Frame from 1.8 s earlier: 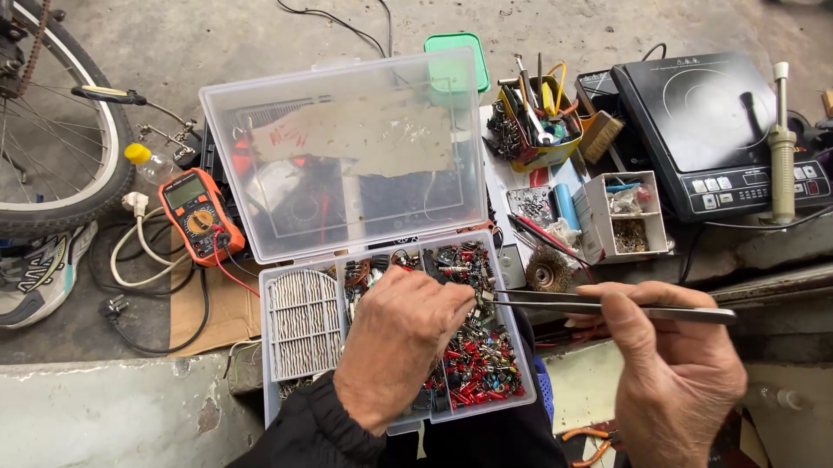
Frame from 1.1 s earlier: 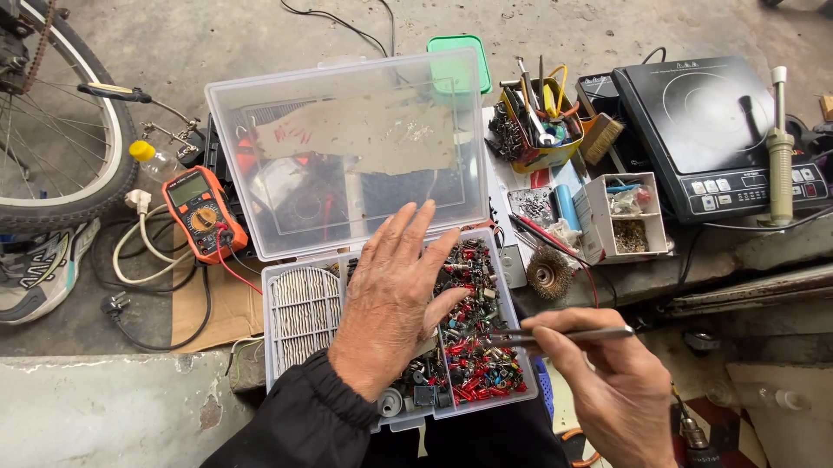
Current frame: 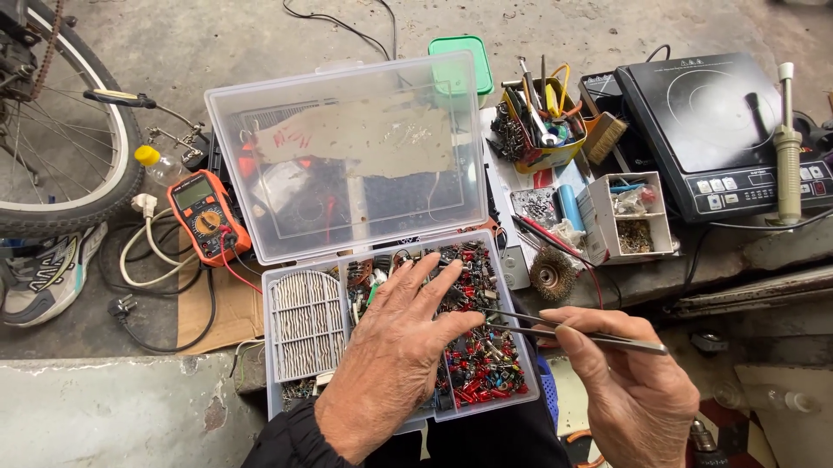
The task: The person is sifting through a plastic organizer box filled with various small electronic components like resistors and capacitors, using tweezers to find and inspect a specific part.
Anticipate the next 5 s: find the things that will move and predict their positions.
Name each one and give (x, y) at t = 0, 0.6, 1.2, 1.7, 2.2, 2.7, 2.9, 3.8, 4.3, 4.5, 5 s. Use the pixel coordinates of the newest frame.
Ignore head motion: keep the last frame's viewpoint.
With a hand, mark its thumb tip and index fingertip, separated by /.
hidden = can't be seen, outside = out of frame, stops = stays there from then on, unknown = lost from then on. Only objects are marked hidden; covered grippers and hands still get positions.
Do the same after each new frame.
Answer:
metal tweezers: (577, 334) (581, 328) (581, 371) (545, 367) (546, 365) (581, 357) (589, 344) (544, 357) (547, 360) (560, 352) (581, 332)
left hand: (436, 336)/(471, 321) (467, 326)/(465, 319) (405, 308)/(400, 248) (404, 319)/(395, 259) (408, 322)/(398, 261) (424, 337)/(425, 302) (432, 342)/(434, 312) (433, 336)/(437, 306) (429, 338)/(432, 309) (433, 346)/(438, 315) (471, 364)/(479, 340)
right hand: (562, 343)/(571, 323) (605, 327)/(610, 321) (538, 382)/(551, 357) (515, 380)/(525, 361) (513, 376)/(526, 360) (546, 364)/(563, 346) (552, 357)/(570, 334) (514, 374)/(523, 359) (518, 375)/(528, 359) (539, 363)/(549, 346) (577, 338)/(582, 323)

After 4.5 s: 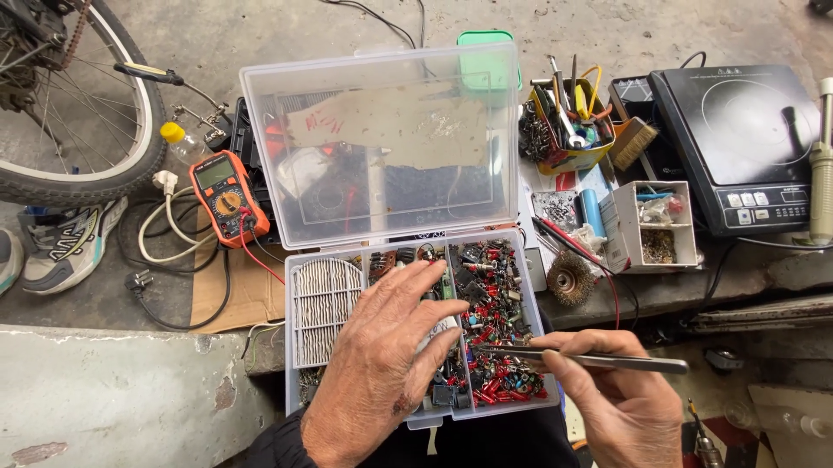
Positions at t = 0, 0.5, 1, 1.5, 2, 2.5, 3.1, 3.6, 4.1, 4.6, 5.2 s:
metal tweezers: (581, 358) (602, 339) (604, 336) (616, 332) (597, 331) (615, 315) (558, 215) (629, 211) (609, 363) (599, 352) (631, 366)
tiny electronic component: hidden (502, 344) (504, 343) (505, 329) (493, 331) (502, 306) hidden hidden hidden hidden hidden
left hand: (455, 342)/(462, 311) (493, 363)/(502, 340) (491, 361)/(502, 338) (488, 350)/(491, 331) (489, 348)/(492, 329) (491, 346)/(492, 306) (245, 337)/(257, 313) (439, 362)/(452, 333) (488, 400)/(473, 360) (489, 384)/(477, 358) (492, 360)/(484, 346)
right hand: (558, 368)/(569, 351) (598, 345)/(603, 330) (599, 341)/(606, 327) (615, 337)/(626, 322) (596, 336)/(606, 320) (616, 317)/(626, 305) (550, 215)/(553, 213) (604, 212)/(618, 204) (586, 373)/(597, 356) (571, 359)/(583, 342) (602, 373)/(614, 355)

